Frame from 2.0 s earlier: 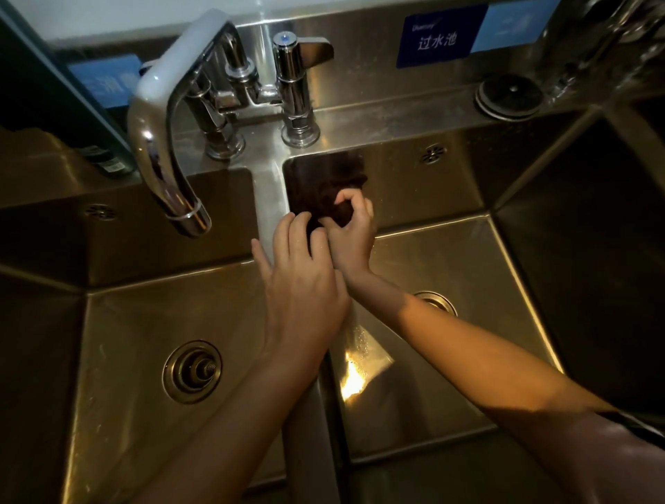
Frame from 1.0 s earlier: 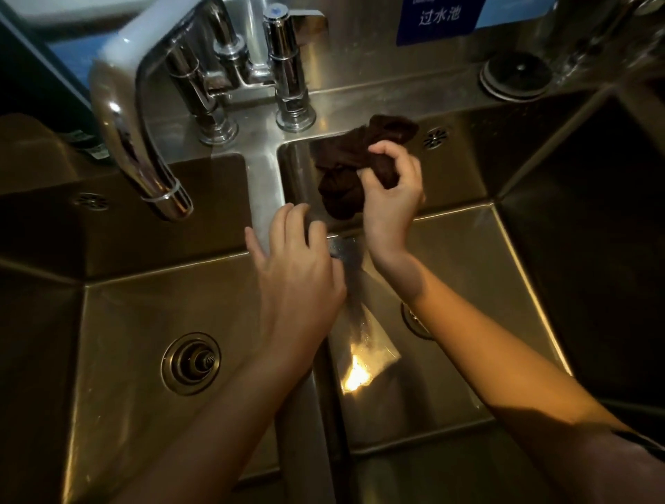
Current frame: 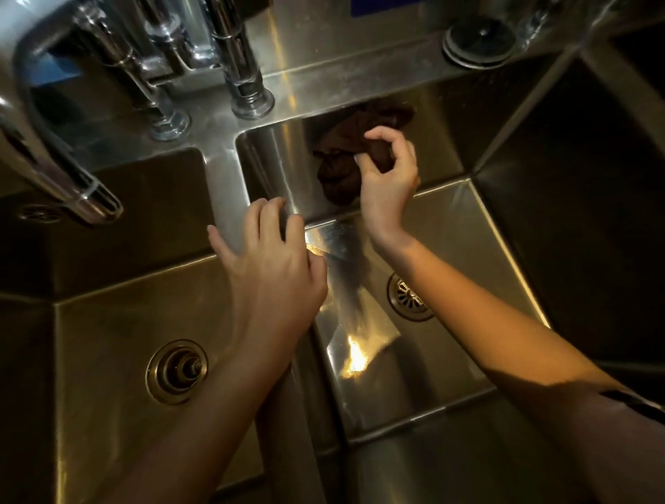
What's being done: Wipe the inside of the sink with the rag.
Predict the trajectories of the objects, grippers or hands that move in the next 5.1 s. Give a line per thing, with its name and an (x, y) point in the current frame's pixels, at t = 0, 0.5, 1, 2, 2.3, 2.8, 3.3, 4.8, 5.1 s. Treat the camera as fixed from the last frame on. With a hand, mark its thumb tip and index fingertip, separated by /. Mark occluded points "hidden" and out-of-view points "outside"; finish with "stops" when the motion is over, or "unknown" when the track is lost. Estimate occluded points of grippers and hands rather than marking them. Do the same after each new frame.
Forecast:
dark brown rag: (355, 156) (361, 211) (381, 141) (426, 123) (404, 195) (436, 151) (426, 181) (457, 181) (494, 129)
left hand: (312, 248)/(299, 223) (312, 249)/(303, 228) (314, 248)/(304, 226) (311, 248)/(302, 216) (310, 250)/(301, 218) (309, 249)/(300, 223) (312, 248)/(302, 230) (313, 256)/(305, 240) (313, 257)/(309, 243)
right hand: (362, 163)/(367, 140) (370, 219)/(370, 200) (393, 146)/(407, 120) (438, 118)/(453, 89) (410, 195)/(413, 175) (443, 150)/(449, 128) (439, 178)/(439, 156) (468, 167)/(468, 149) (510, 119)/(522, 91)

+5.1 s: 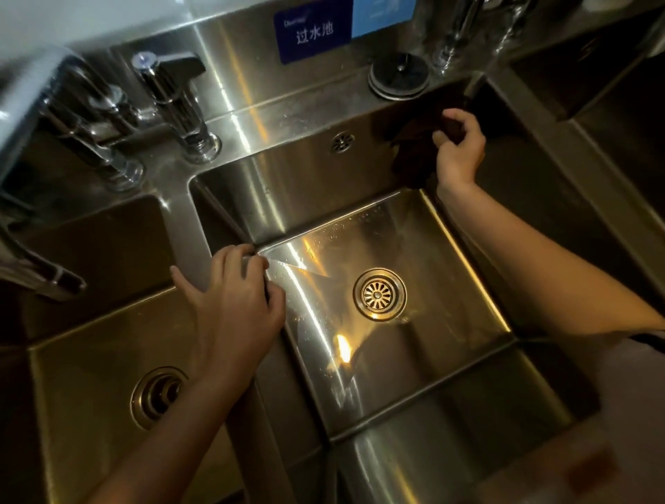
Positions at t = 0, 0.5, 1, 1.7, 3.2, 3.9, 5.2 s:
dark brown rag: (424, 148) (406, 199) (457, 116) (423, 206) (454, 138) (416, 183) (405, 202)
left hand: (269, 283)/(265, 271) (268, 279)/(264, 261) (274, 278)/(263, 257) (276, 282)/(264, 264) (279, 282)/(271, 276) (280, 288)/(275, 269) (286, 281)/(297, 269)
right hand: (436, 138)/(442, 115) (417, 195)/(418, 177) (465, 119)/(479, 98) (410, 209)/(445, 205) (460, 123)/(480, 129) (414, 175)/(433, 168) (398, 201)/(424, 201)

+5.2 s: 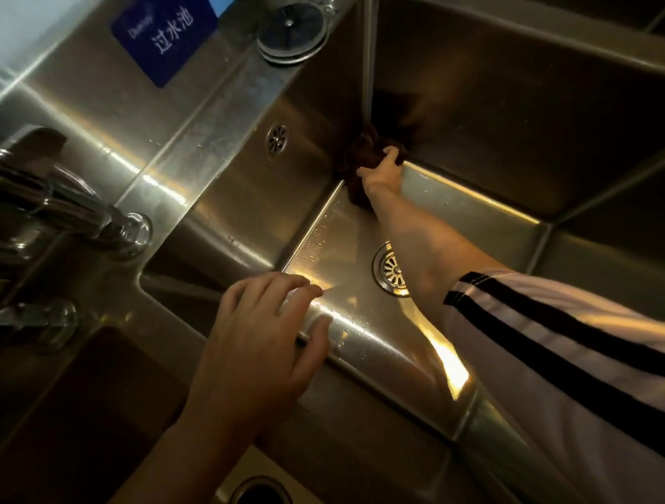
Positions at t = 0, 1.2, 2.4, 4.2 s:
dark brown rag: (368, 166) (416, 142) (432, 173) (530, 114)
left hand: (323, 319)/(323, 298) (322, 322)/(318, 302) (304, 313)/(312, 297) (310, 326)/(318, 310)
right hand: (361, 169)/(384, 154) (412, 150)/(435, 146) (431, 170)/(450, 155) (530, 116)/(574, 109)

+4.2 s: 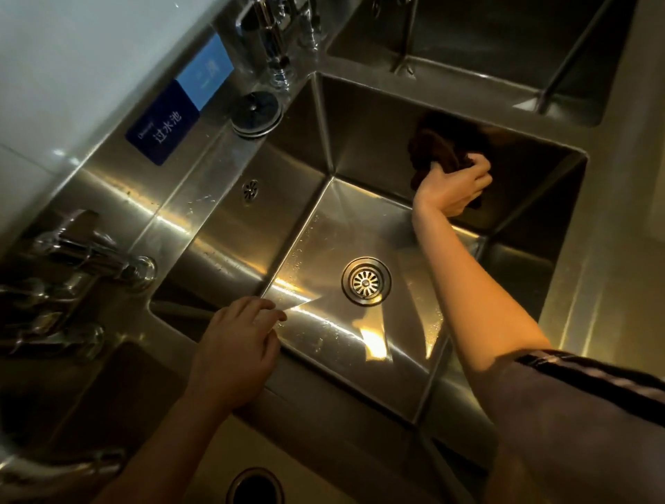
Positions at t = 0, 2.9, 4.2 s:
dark brown rag: (439, 161) (450, 227) (323, 216)
left hand: (274, 332)/(283, 320) (273, 323)/(278, 319) (266, 323)/(265, 315)
right hand: (440, 163)/(470, 157) (435, 235)/(460, 218) (322, 246)/(305, 223)

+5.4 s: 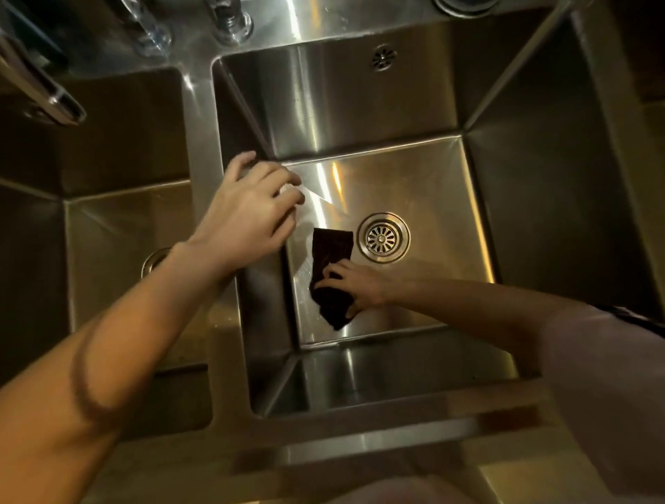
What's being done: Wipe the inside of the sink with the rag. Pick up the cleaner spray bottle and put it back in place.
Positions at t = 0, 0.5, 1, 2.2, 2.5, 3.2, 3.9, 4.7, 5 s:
dark brown rag: (332, 276) (354, 297) (439, 264) (309, 220) (384, 222) (431, 274) outside hidden hidden
left hand: (293, 210)/(293, 198) (288, 240)/(286, 233) (288, 238)/(291, 232) (282, 241)/(286, 233) (282, 239)/(284, 232) (277, 248)/(281, 229) (446, 330)/(459, 265) unknown
right hand: (348, 316)/(318, 282) (385, 328)/(357, 307) (468, 277)/(444, 264) (313, 256)/(304, 222) (390, 243)/(383, 217) (433, 298)/(458, 241) outside unknown

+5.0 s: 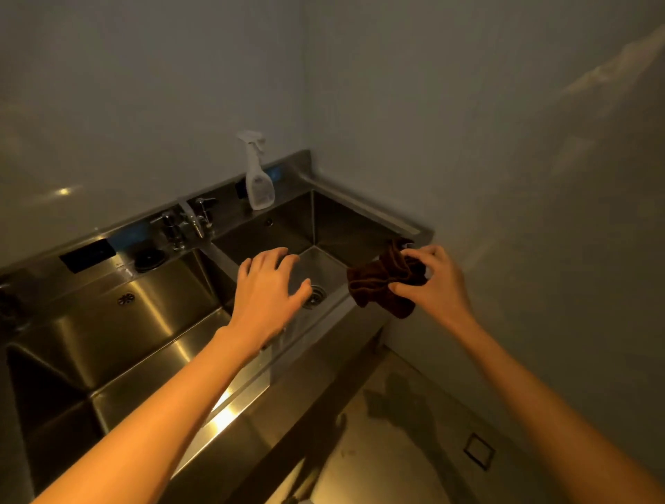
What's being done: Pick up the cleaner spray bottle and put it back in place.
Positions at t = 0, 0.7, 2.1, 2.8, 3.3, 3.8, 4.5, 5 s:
dark brown rag: (387, 281) (356, 209) (311, 188) (307, 189) (316, 188) (325, 195) (300, 228) (262, 297)
white spray bottle: (257, 175) (257, 175) (257, 175) (253, 168) (259, 168) (273, 171) (245, 224) (209, 321)
left hand: (307, 278)/(296, 254) (299, 219)/(290, 201) (276, 193)/(252, 178) (266, 169)/(240, 167) (270, 172)/(248, 168) (286, 176)/(263, 169) (268, 225)/(238, 226) (240, 306)/(200, 337)
right hand: (390, 283)/(399, 251) (358, 213)/(362, 190) (315, 189)/(312, 177) (310, 191)/(309, 179) (319, 190)/(318, 177) (330, 197)/(324, 182) (307, 229)/(291, 214) (272, 295)/(243, 282)

